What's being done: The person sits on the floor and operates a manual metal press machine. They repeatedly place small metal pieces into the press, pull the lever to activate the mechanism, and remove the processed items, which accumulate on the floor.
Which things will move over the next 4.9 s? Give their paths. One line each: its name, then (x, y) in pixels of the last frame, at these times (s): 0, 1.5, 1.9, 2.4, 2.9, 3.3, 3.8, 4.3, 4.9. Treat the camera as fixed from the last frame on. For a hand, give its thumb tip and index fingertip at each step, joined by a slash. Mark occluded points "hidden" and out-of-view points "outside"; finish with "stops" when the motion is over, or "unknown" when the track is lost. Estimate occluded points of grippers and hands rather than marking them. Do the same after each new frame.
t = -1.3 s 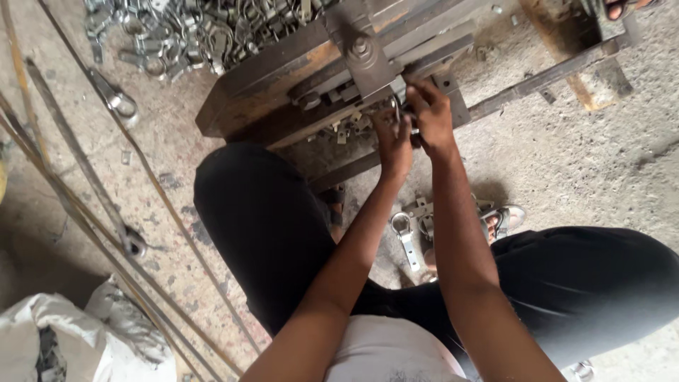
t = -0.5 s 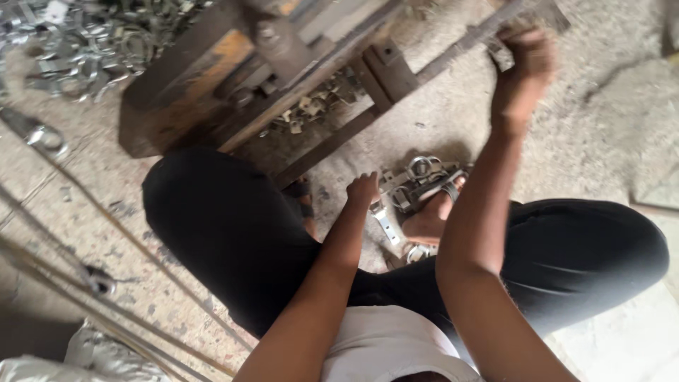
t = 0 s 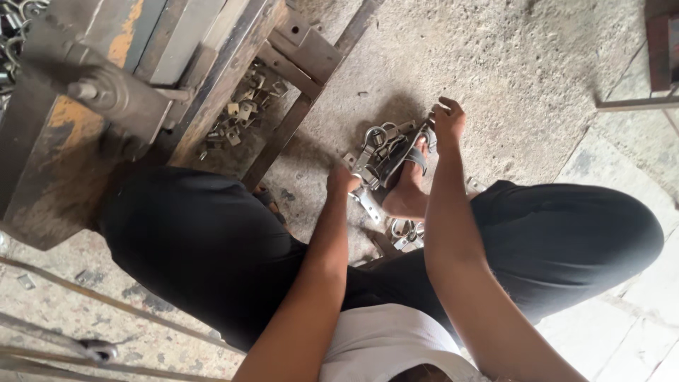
metal ring clamp with flat strap: (363, 197) (343, 187) (320, 199) (307, 201) (307, 182) (253, 182) (281, 193) (315, 185) (320, 187)
metal ring clamp with flat strap: (371, 149) (352, 147) (316, 144) (306, 139) (307, 134) (281, 111) (277, 131) (318, 135) (329, 140)
metal ring clamp with flat strap: hidden hidden hidden (333, 174) (328, 133) (263, 29) (272, 29) (268, 38) (255, 71)
left hand: (364, 178)/(355, 168) (339, 166)/(336, 163) (321, 158)/(309, 160) (302, 154)/(299, 153) (303, 144)/(300, 141) (274, 147)/(267, 146) (229, 120)/(250, 116) (289, 113)/(298, 121) (309, 118)/(309, 132)
right hand: (430, 96)/(436, 84) (339, 152)/(371, 127) (298, 149)/(315, 116) (320, 176)/(324, 153) (325, 120)/(322, 119) (266, 64)/(266, 26) (273, 64)/(278, 25) (272, 75)/(270, 28) (256, 101)/(245, 51)

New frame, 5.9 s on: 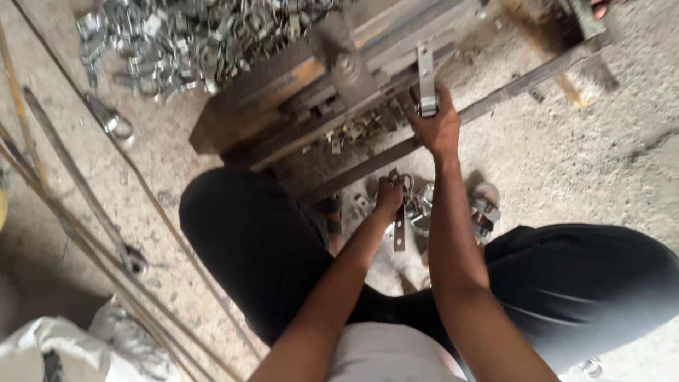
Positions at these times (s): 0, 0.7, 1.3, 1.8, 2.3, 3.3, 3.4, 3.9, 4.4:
metal ring clamp with flat strap: (400, 218) (401, 218) (399, 218) (397, 214) (407, 188) (402, 184) (402, 185) (396, 189) (404, 191)
metal ring clamp with flat strap: (401, 187) (404, 184) (398, 185) (395, 181) (401, 158) (411, 103) (401, 112) (393, 119) (395, 106)
metal ring clamp with flat strap: (426, 85) (391, 98) (389, 99) (452, 138) hidden hidden hidden hidden hidden
left hand: (407, 170)/(400, 173) (406, 167)/(400, 172) (406, 167)/(399, 175) (396, 162)/(389, 159) (381, 135)/(390, 139) (410, 151)/(384, 151) (410, 153)/(382, 151) (404, 160)/(379, 151) (419, 161)/(406, 163)
right hand: (408, 108)/(433, 78) (384, 112)/(394, 84) (374, 114)/(392, 84) (475, 124)/(459, 122) (415, 162)/(414, 137) (424, 118)/(423, 94) (414, 122)/(411, 98) (401, 125)/(399, 103) (390, 132)/(402, 96)

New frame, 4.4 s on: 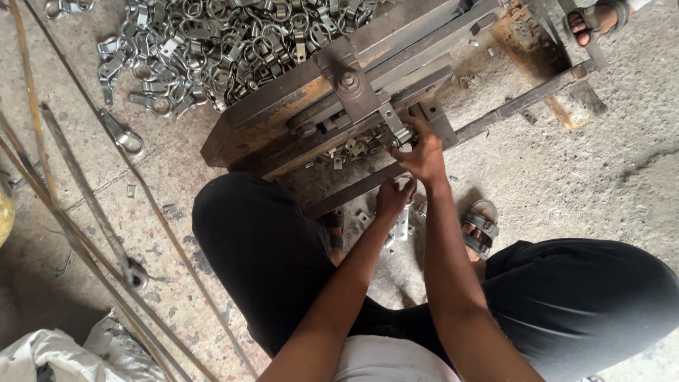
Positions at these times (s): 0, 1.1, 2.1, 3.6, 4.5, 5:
metal ring clamp with flat strap: (404, 207) (381, 214) hidden (396, 133) (394, 140) (413, 123)
metal ring clamp with flat strap: (396, 125) (398, 110) (423, 122) hidden hidden hidden
metal ring clamp with flat strap: (420, 209) (420, 209) (420, 209) (420, 209) (431, 213) (444, 182)
left hand: (418, 178)/(406, 181) (405, 231)/(393, 215) (407, 222)/(395, 204) (398, 146)/(396, 132) (407, 143)/(386, 129) (417, 135)/(407, 123)
right hand: (391, 150)/(402, 117) (389, 126)/(401, 108) (413, 128)/(425, 114) (396, 147)/(403, 118) (416, 214)/(430, 196) (445, 172)/(446, 172)

